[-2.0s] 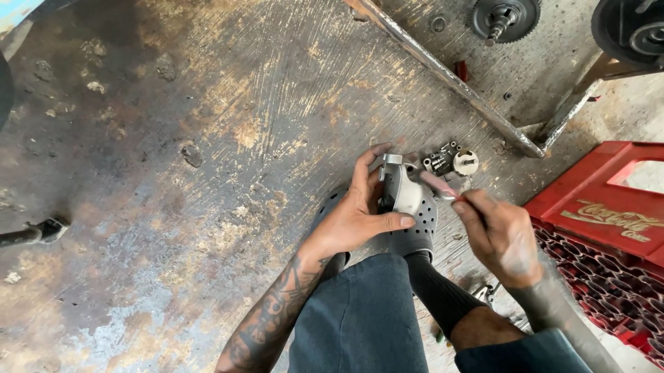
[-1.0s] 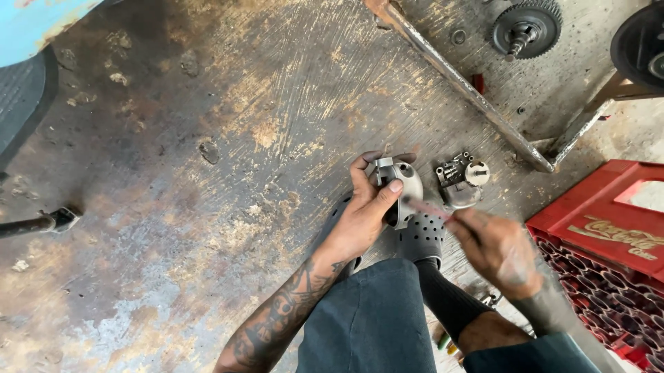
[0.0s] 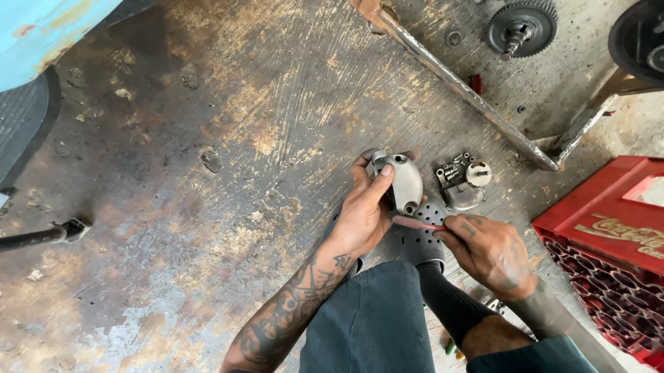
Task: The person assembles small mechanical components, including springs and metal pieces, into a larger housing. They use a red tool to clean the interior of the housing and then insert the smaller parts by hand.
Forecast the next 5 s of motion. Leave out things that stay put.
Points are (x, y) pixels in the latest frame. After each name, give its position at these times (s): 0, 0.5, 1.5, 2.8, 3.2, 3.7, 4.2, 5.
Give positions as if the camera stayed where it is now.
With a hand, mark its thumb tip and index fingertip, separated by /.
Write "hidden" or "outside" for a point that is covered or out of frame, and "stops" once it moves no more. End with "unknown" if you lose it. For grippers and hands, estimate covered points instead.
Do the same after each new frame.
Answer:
silver metal housing cover: (400, 183) (396, 183) (364, 169) (399, 180) (421, 200) outside hidden hidden
red-handled brush: (421, 225) (427, 215) (435, 198) (415, 210) (452, 210) outside hidden hidden
left hand: (385, 169)/(376, 155) (381, 167)/(370, 152) (347, 156)/(337, 141) (384, 157)/(397, 138) (415, 174)/(441, 140) outside/(663, 291) unknown
right hand: (442, 232)/(443, 229) (448, 231)/(451, 229) (454, 215)/(459, 213) (434, 220)/(443, 215) (471, 231)/(477, 232) outside unknown

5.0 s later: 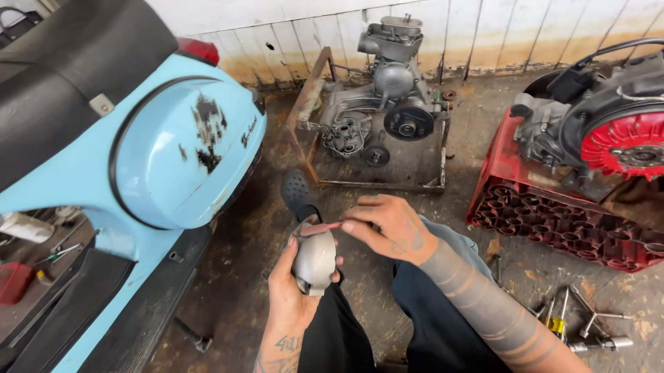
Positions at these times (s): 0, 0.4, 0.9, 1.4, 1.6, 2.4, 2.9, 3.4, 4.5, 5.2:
silver metal housing cover: (314, 259) (315, 258) (343, 286) (359, 310) (359, 311) (344, 211) (341, 176) (366, 167) (353, 174) (358, 173)
red-handled brush: (328, 227) (330, 242) (355, 260) (369, 283) (368, 292) (374, 179) (357, 172) (380, 167) (371, 160) (381, 165)
left hand: (292, 239)/(314, 218) (294, 241)/(316, 216) (323, 266)/(344, 249) (339, 289)/(359, 271) (339, 289)/(361, 271) (327, 187)/(340, 176) (322, 158)/(328, 146) (353, 152)/(359, 142) (339, 154)/(346, 149) (342, 152)/(350, 146)
right hand: (342, 225)/(344, 221) (344, 245)/(351, 241) (367, 264)/(379, 256) (380, 285)/(391, 272) (384, 288)/(390, 277) (381, 183)/(386, 184) (365, 170)/(373, 169) (385, 168)/(394, 161) (376, 160)/(389, 160) (387, 172)/(395, 166)

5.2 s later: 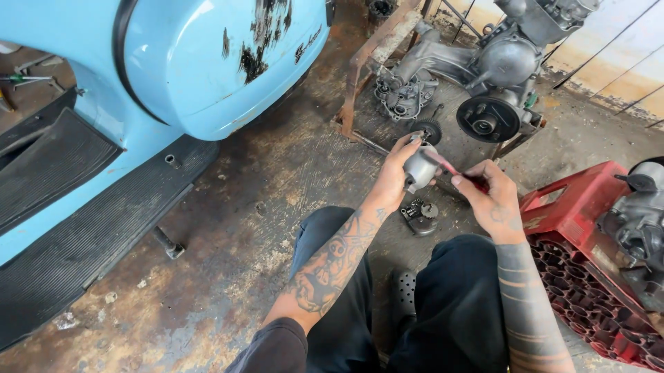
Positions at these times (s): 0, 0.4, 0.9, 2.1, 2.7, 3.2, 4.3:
silver metal housing cover: (420, 168) (415, 165) (412, 163) (407, 163) (408, 161) (401, 157) (397, 159)
red-handled brush: (450, 169) (448, 157) (447, 159) (443, 164) (433, 169) (442, 163) (436, 168)
left hand: (417, 138)/(424, 132) (411, 136)/(417, 130) (410, 136)/(418, 129) (404, 136)/(410, 131) (405, 135)/(407, 130) (391, 131)/(409, 133) (384, 132)/(410, 134)
right hand: (454, 181)/(466, 178) (454, 171)/(466, 170) (455, 172)/(467, 173) (448, 175)/(459, 175) (440, 180)/(453, 175) (449, 175)/(463, 173) (443, 177)/(455, 176)

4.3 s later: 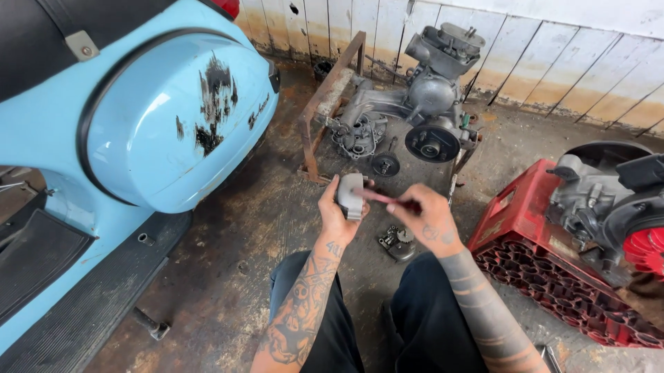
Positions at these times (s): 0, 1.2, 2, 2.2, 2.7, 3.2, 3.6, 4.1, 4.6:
silver metal housing cover: (351, 196) (355, 195) (336, 189) (341, 192) stops
red-handled brush: (383, 199) (387, 184) (379, 198) (374, 207) (366, 215) (371, 209) (370, 210) (371, 210) (377, 208)
left hand: (334, 174)/(358, 172) (340, 174)/(363, 177) (312, 176)/(332, 172) (319, 176)/(336, 174) (316, 177)/(334, 175) (315, 176)/(335, 176) (315, 177)/(335, 174) (314, 178)/(336, 176) (317, 182)/(333, 174)
right hand: (390, 206)/(401, 204) (394, 199)/(405, 198) (391, 210)/(398, 207) (382, 216)/(387, 213) (379, 223)/(384, 219) (385, 216)/(390, 214) (381, 218)/(386, 216) (380, 221)/(388, 216) (385, 218)/(393, 217)

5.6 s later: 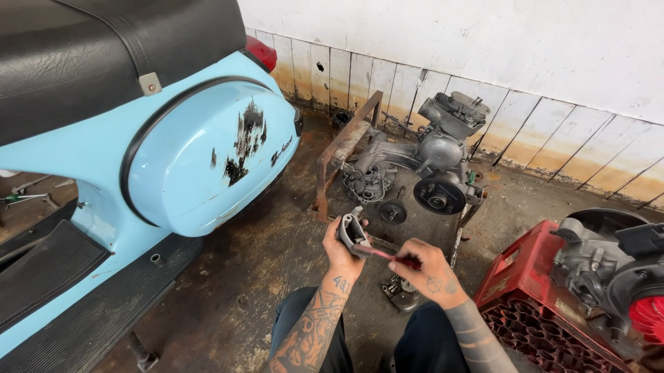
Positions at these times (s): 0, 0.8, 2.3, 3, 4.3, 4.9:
red-handled brush: (383, 255) (386, 252) (389, 254) (390, 249) (398, 247) (397, 249)
right hand: (390, 263)/(397, 262) (393, 262)/(402, 262) (397, 266)/(404, 264) (400, 259)/(408, 260) (409, 255)/(417, 253) (407, 258)/(413, 254)

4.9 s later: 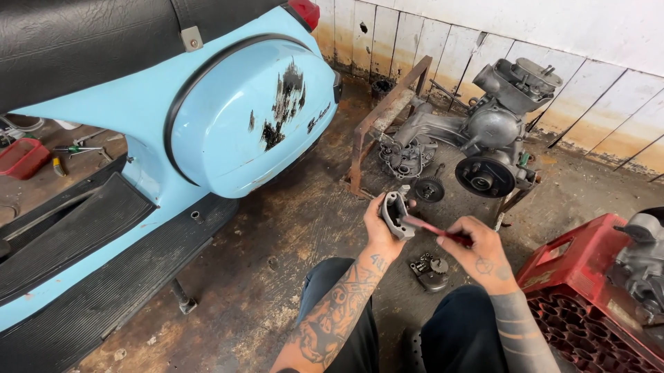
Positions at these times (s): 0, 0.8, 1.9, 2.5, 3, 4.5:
silver metal housing cover: (397, 214) (401, 215) (414, 228) (412, 222) (409, 221) (420, 219)
red-handled brush: (432, 229) (431, 229) (442, 219) (457, 209) (450, 216) (447, 226)
left hand: (381, 190)/(398, 195) (384, 193)/(401, 198) (407, 196)/(417, 212) (403, 196)/(422, 197) (404, 192)/(427, 205) (409, 196)/(431, 196)
right hand: (441, 239)/(448, 236) (441, 241)/(448, 238) (447, 230)/(459, 229) (461, 225)/(472, 223) (455, 228)/(465, 227) (450, 236)/(460, 233)

